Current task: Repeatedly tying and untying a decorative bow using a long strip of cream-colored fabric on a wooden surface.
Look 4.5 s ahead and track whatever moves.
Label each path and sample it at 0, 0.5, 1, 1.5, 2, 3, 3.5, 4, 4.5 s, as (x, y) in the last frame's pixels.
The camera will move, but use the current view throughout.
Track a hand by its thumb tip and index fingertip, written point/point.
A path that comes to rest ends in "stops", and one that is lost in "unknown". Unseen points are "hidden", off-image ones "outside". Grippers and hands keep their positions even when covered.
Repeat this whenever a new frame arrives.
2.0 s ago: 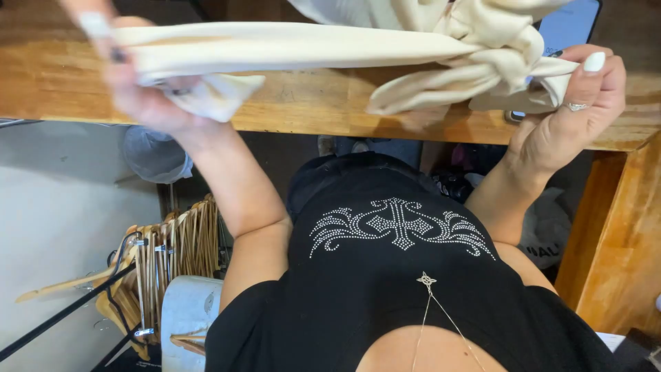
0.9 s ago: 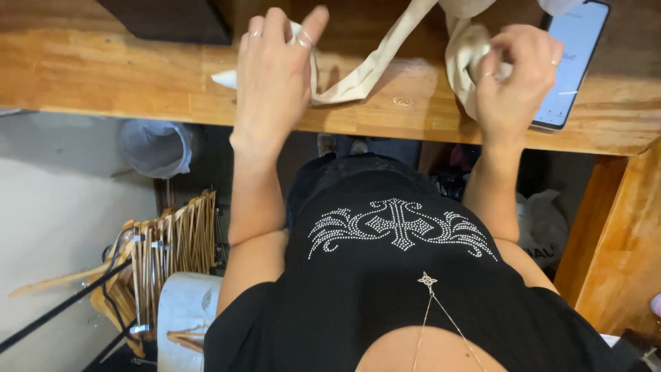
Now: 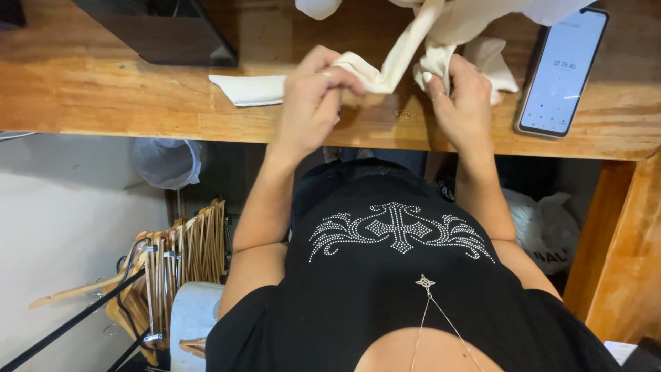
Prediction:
cream fabric garment with long ties: (434, 31) (426, 47) (434, 51) (455, 62) (457, 61) (443, 58) (443, 55) (434, 69) (462, 51)
left hand: (332, 90)/(360, 92) (402, 85)/(393, 103) (420, 79)/(412, 109) (441, 126)/(460, 106) (455, 123)/(479, 109) (418, 109)/(435, 100) (397, 146)/(403, 137) (395, 80)/(387, 89) (476, 152)/(453, 57)
right hand: (434, 81)/(432, 74) (436, 106)/(432, 73) (419, 125)/(432, 122) (469, 159)/(495, 120) (498, 116)/(499, 112) (419, 123)/(433, 76) (448, 67)/(454, 78) (446, 102)/(433, 117) (460, 106)/(459, 104)

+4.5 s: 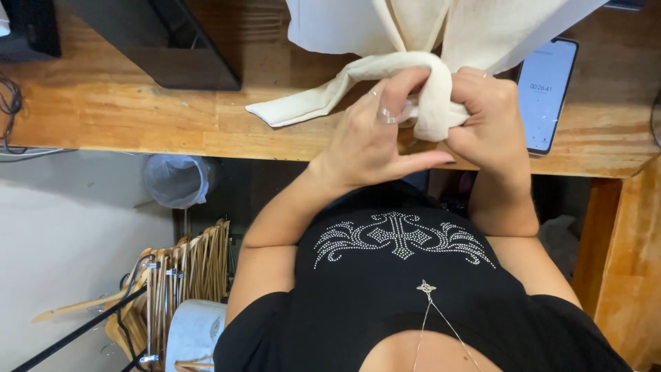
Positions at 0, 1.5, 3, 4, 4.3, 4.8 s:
cream fabric garment with long ties: (432, 70) (422, 85) (421, 81) (450, 97) (439, 103) (450, 79)
left hand: (450, 159)/(421, 74) (403, 116)/(428, 68) (389, 124)/(382, 124) (348, 86)/(346, 88) (410, 125)/(404, 87) (279, 68)/(300, 60)
right hand: (436, 119)/(434, 117) (429, 112)/(439, 103) (449, 108)/(455, 89) (482, 110)/(490, 122) (474, 116)/(483, 119) (517, 122)/(530, 136)

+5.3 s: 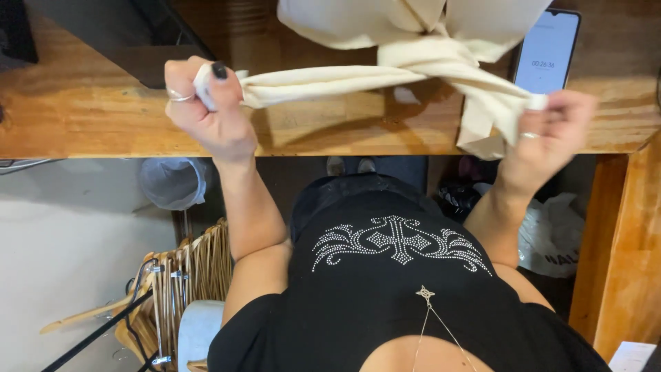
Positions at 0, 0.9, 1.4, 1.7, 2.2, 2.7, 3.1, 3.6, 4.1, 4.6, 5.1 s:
cream fabric garment with long ties: (429, 54) (435, 42) (415, 81) (406, 80) (420, 80) (408, 65) (411, 70) (417, 71) (422, 63) (411, 68) (405, 74)
left hand: (216, 70)/(216, 92) (327, 80)/(324, 75) (433, 138)/(413, 75) (383, 95)/(372, 99) (407, 123)/(390, 76) (384, 149)/(423, 142) (396, 71)/(377, 88) (406, 99)/(390, 53) (425, 88)/(423, 52) (395, 81)/(412, 55) (383, 103)/(402, 62)
right hand: (536, 99)/(545, 103) (511, 93)/(536, 61) (445, 136)/(433, 94) (433, 92)/(429, 65) (474, 95)/(440, 73) (394, 121)/(390, 99) (428, 118)/(425, 123) (404, 103)/(397, 95) (437, 99)/(424, 79) (440, 101)/(449, 68) (411, 103)/(413, 77)

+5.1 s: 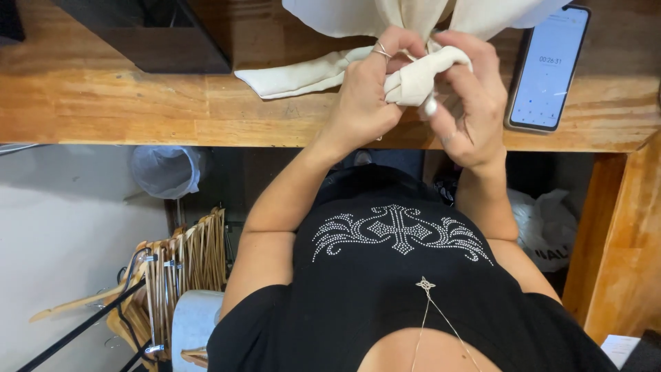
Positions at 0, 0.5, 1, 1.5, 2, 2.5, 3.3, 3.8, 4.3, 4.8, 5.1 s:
cream fabric garment with long ties: (421, 72) (432, 73) (430, 71) (412, 65) (421, 52) (418, 39) (412, 67) (436, 84) (395, 83) (425, 66) (427, 65)
left hand: (397, 101)/(420, 60) (402, 92)/(444, 42) (403, 114)/(380, 45) (358, 72)/(323, 60) (364, 90)/(358, 82) (363, 82)/(363, 81) (387, 82)/(405, 73) (257, 54)/(267, 29) (129, 97)/(136, 91) (333, 93)/(310, 54) (311, 91)/(305, 83)
right hand: (428, 103)/(429, 75) (448, 90)/(450, 93) (464, 90)/(470, 98) (479, 82)/(487, 90) (460, 87)/(474, 84) (491, 58)/(490, 55) (423, 92)/(445, 37) (488, 106)/(487, 102) (640, 142)/(632, 120) (602, 150)/(628, 124) (597, 151)/(632, 107)

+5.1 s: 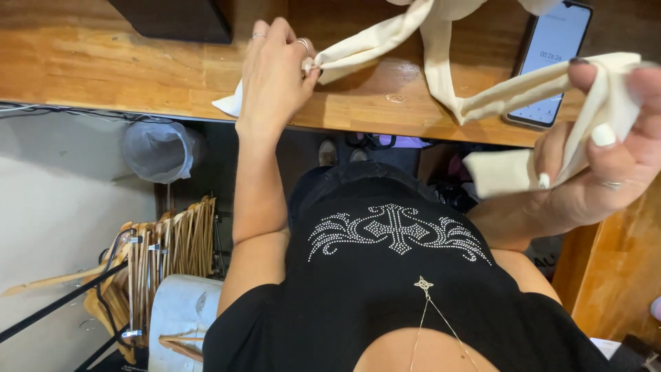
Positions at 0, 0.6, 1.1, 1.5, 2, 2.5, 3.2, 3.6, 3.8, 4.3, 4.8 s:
cream fabric garment with long ties: (434, 36) (443, 60) (445, 53) (440, 53) (407, 55) (403, 60) (420, 33) (433, 34) (433, 33) (434, 31) (429, 37)
left hand: (314, 63)/(308, 55) (438, 120)/(397, 73) (389, 32)/(371, 53) (442, 122)/(396, 70) (366, 31)/(376, 70) (378, 40)/(383, 71) (398, 99)/(394, 105) (413, 51)/(417, 33) (449, 90)/(422, 25) (427, 38)/(432, 4) (412, 47)/(423, 38)
right hand: (599, 129)/(638, 82) (536, 186)/(529, 168) (595, 247)/(516, 213) (413, 141)/(420, 89) (425, 92)/(417, 51) (442, 81)/(428, 62) (428, 85)/(424, 97) (453, 74)/(429, 60) (448, 68)/(440, 40) (453, 40)/(477, 10) (455, 29)/(444, 46)

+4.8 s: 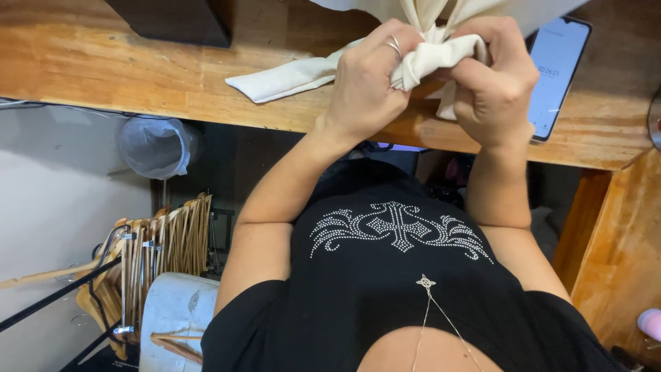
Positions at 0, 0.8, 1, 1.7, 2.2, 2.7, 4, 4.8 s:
cream fabric garment with long ties: (429, 54) (437, 46) (442, 55) (433, 47) (422, 57) (430, 63) (422, 56) (452, 48)
left hand: (411, 63)/(422, 55) (395, 68)/(432, 3) (383, 54)/(438, 1) (375, 47)/(331, 39) (384, 93)/(378, 99) (386, 64)/(390, 100) (282, 37)/(247, 41) (356, 79)/(352, 74)
right hand: (454, 47)/(443, 63) (444, 59)/(457, 68) (454, 72)/(469, 86) (516, 65)/(518, 70) (526, 54)/(538, 22) (440, 73)/(453, 78) (620, 132)/(577, 116) (618, 116)/(620, 88)

